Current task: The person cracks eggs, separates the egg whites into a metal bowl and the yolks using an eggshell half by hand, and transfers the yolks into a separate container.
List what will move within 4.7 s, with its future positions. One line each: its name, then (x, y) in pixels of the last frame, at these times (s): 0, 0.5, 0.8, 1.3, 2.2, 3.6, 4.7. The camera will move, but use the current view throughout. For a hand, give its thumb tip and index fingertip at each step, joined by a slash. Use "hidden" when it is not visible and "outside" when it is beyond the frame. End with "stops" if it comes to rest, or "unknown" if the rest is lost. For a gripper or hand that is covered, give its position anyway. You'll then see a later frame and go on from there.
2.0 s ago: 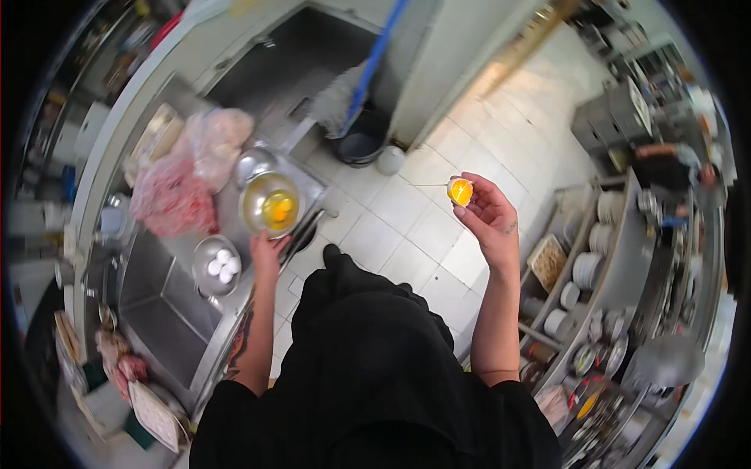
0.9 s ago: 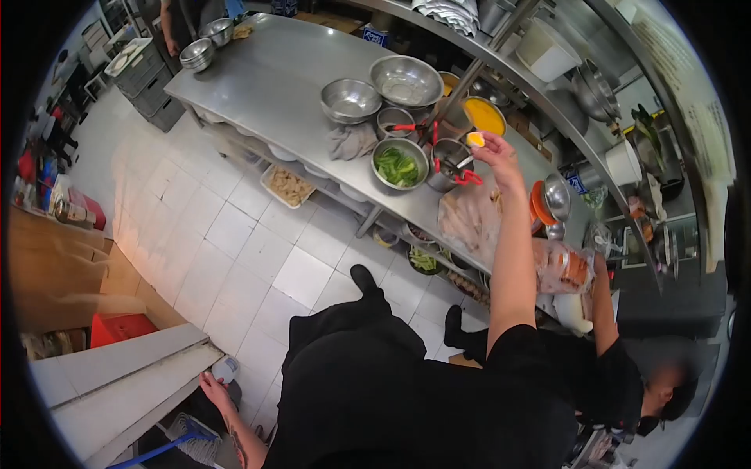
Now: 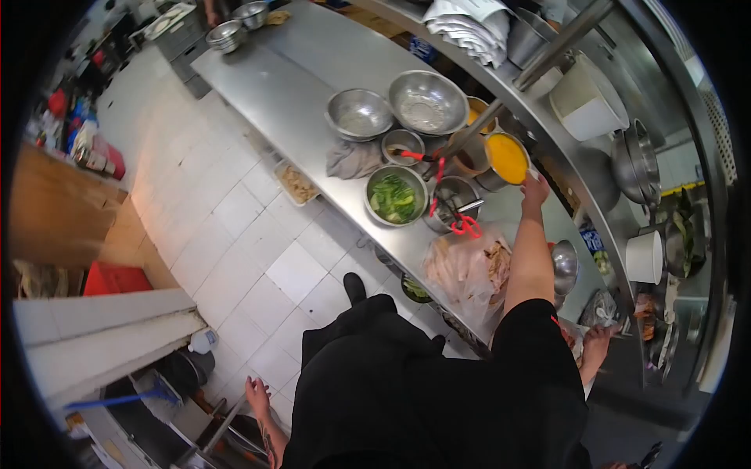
eggshell half: (532, 174) (284, 278) (207, 419) (191, 466) outside outside (194, 439)
left hand: (257, 375)/(247, 373) (285, 444)/(278, 442) outside outside outside outside (288, 465)/(284, 464)
right hand: (525, 169)/(535, 166) (283, 288)/(278, 265) (208, 422)/(192, 420) (194, 465)/(186, 465) outside outside (200, 442)/(187, 435)

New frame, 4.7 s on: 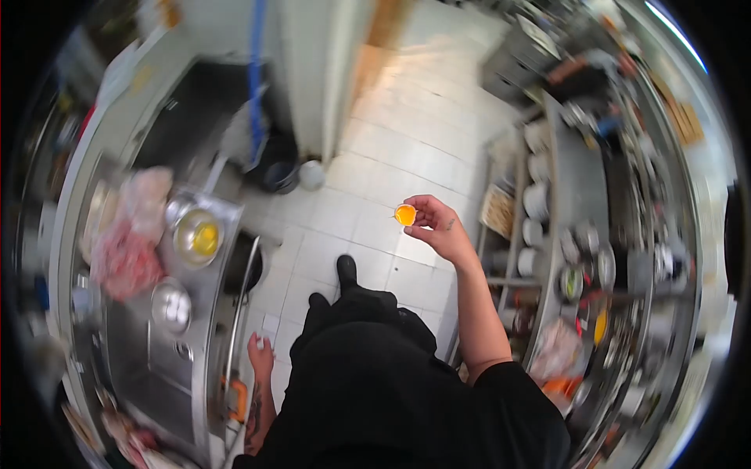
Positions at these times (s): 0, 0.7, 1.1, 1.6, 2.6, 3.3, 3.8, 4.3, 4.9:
eggshell half: (405, 215) (604, 334) (604, 328) (598, 309) (210, 236) hidden hidden hidden hidden
white egg / its shell: (184, 303) (184, 303) (184, 303) (184, 303) (184, 303) (184, 303) (179, 306) (219, 197) (230, 208)
left hand: (265, 335)/(254, 329) (337, 308)/(323, 302) (377, 284)/(368, 271) (324, 338)/(312, 330) (251, 348)/(245, 344) (224, 352)/(222, 352) (180, 329)/(173, 330) (181, 312)/(175, 313) (183, 306)/(175, 308)
right hand: (407, 225)/(406, 203) (601, 333)/(606, 330) (602, 333)/(607, 328) (593, 307)/(600, 308) (211, 243)/(204, 224) (111, 209)/(112, 201) (185, 314)/(179, 304) (215, 195)/(212, 191) (229, 211)/(223, 200)

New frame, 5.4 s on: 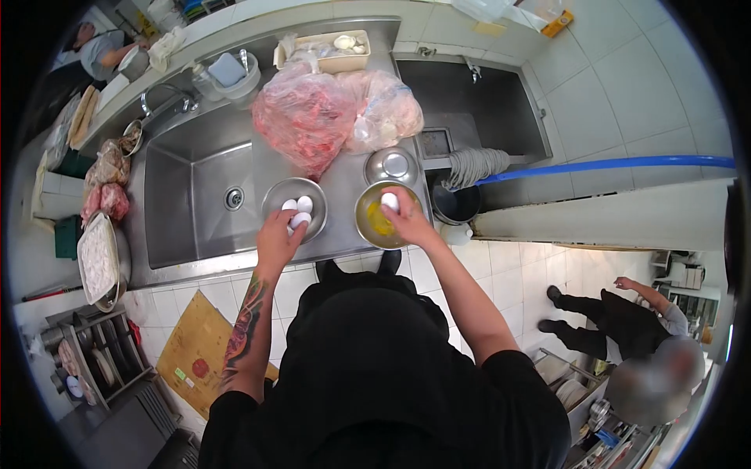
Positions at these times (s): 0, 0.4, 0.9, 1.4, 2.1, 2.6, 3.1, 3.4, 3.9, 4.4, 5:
white egg / its shell: (390, 202) (379, 204) (375, 202) (388, 188) (428, 191) (442, 197) (419, 201) (382, 104) (399, 87) (419, 206) (429, 202)
white egg: (299, 220) (290, 221) (288, 217) (290, 218) (293, 236) (324, 242) (323, 243) (318, 245) (301, 267) (350, 255) hidden
left hand: (305, 222)/(297, 212) (294, 223)/(284, 212) (290, 220)/(281, 209) (291, 221)/(283, 210) (283, 232)/(291, 223) (309, 234)/(327, 227) (311, 235)/(327, 229) (304, 236)/(321, 231) (285, 253)/(304, 252) (354, 229)/(358, 248) (364, 227)/(359, 230)
right hand: (382, 204)/(384, 190) (374, 210)/(379, 194) (370, 209)/(376, 192) (379, 197)/(389, 173) (426, 187)/(425, 180) (459, 185)/(435, 179) (441, 181)/(411, 187) (395, 85)/(376, 93) (393, 86)/(392, 76) (430, 204)/(419, 195) (428, 207)/(428, 186)

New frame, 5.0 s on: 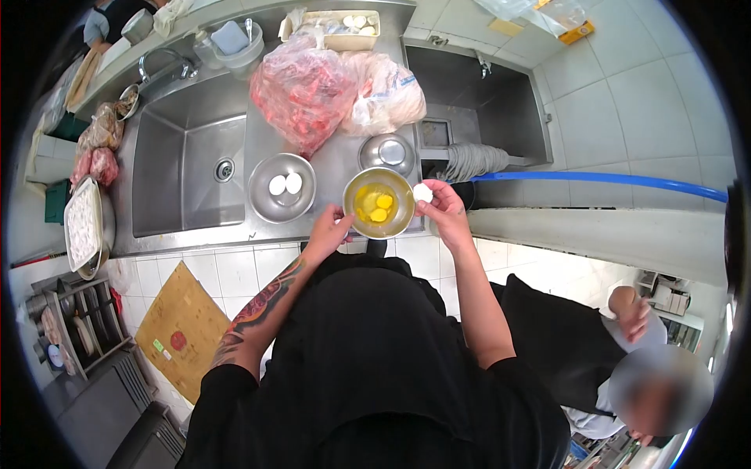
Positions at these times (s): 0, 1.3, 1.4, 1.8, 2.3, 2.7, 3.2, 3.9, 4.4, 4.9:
metal mixing bowl of cracked eggs: (379, 203) (373, 204) (373, 205) (374, 205) (375, 206) (380, 210) (448, 276) (448, 451) outside outside
white egg / its shell: (422, 193) (385, 212) (385, 212) (385, 212) (372, 220) (382, 221) (475, 294) outside outside outside
white egg: hidden (335, 213) (335, 214) (337, 215) (338, 216) (338, 219) (397, 260) (438, 432) outside outside
left hand: (352, 212)/(347, 214) (346, 208)/(338, 209) (346, 208)/(338, 209) (348, 208)/(340, 209) (350, 208)/(342, 209) (350, 211)/(341, 214) (415, 260)/(409, 261) (452, 433)/(450, 430) outside outside
right hand: (420, 199)/(423, 176) (396, 215)/(383, 202) (395, 213)/(383, 203) (393, 218)/(381, 205) (380, 227)/(369, 210) (387, 229)/(382, 207) (471, 302)/(488, 287) outside outside outside

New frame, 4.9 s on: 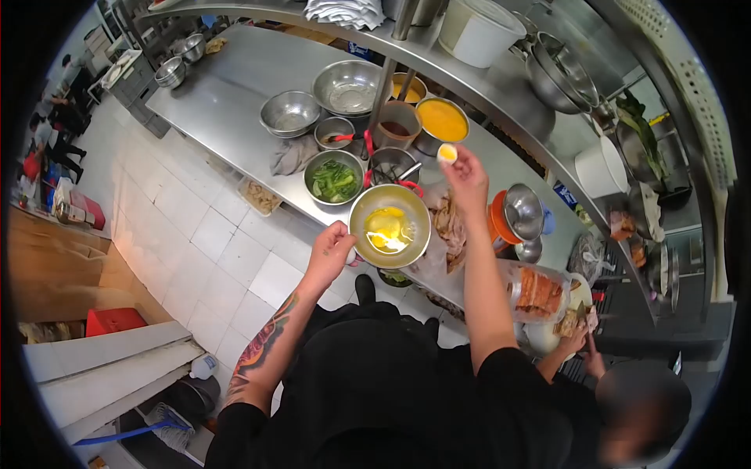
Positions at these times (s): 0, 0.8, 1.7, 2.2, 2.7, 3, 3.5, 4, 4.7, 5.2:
metal mixing bowl of cracked eggs: (390, 226) (384, 192) (358, 207) (359, 206) (363, 207) (368, 209) (381, 196) (391, 178) (374, 188) (362, 197)
white egg / its shell: (447, 154) (443, 134) (365, 210) (360, 215) (353, 213) (344, 211) (427, 135) (453, 118) (395, 172) (378, 175)
white egg: (351, 256) (350, 226) (326, 240) (325, 240) (335, 236) (340, 233) (349, 230) (362, 213) (346, 227) (335, 235)
left hand: (355, 233)/(352, 238) (352, 203)/(349, 209) (329, 220)/(326, 226) (329, 219)/(326, 226) (335, 221)/(330, 228) (339, 224)/(331, 231) (350, 207)/(347, 213) (362, 191)/(357, 198) (346, 204)/(344, 210) (335, 213)/(331, 219)
right hand: (443, 159)/(454, 143) (439, 140)/(446, 122) (370, 219)/(367, 201) (363, 221)/(360, 201) (356, 220)/(357, 200) (346, 220)/(346, 199) (424, 144)/(429, 125) (453, 120)/(455, 105) (398, 181)/(400, 161) (387, 183)/(382, 162)

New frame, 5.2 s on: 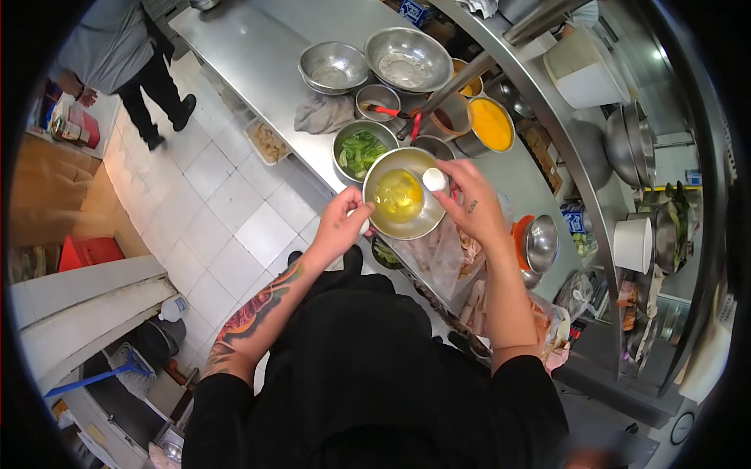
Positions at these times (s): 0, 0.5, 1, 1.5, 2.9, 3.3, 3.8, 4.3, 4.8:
metal mixing bowl of cracked eggs: (405, 193) (401, 208) (396, 204) (393, 199) (406, 211) (427, 208) (372, 229) (232, 331) (196, 431)
white egg / its shell: (434, 179) (405, 187) (395, 183) (400, 184) (407, 225) (503, 143) (507, 124) (416, 172) (197, 376)
white egg: (364, 226) (353, 224) (344, 217) (341, 211) (356, 224) (380, 228) (335, 272) (238, 369) (222, 445)
left hand: (371, 202)/(364, 207) (365, 201)/(360, 206) (360, 192)/(354, 200) (359, 187)/(351, 195) (372, 201)/(365, 206) (391, 206)/(389, 211) (335, 245)/(334, 252) (224, 353)/(226, 360) (211, 444)/(214, 444)
right hand: (441, 191)/(443, 167) (421, 192)/(402, 183) (413, 187)/(395, 182) (418, 184)/(398, 180) (419, 236)/(405, 214) (503, 155)/(505, 133) (502, 126)/(502, 115) (415, 174)/(421, 160) (199, 379)/(189, 371)

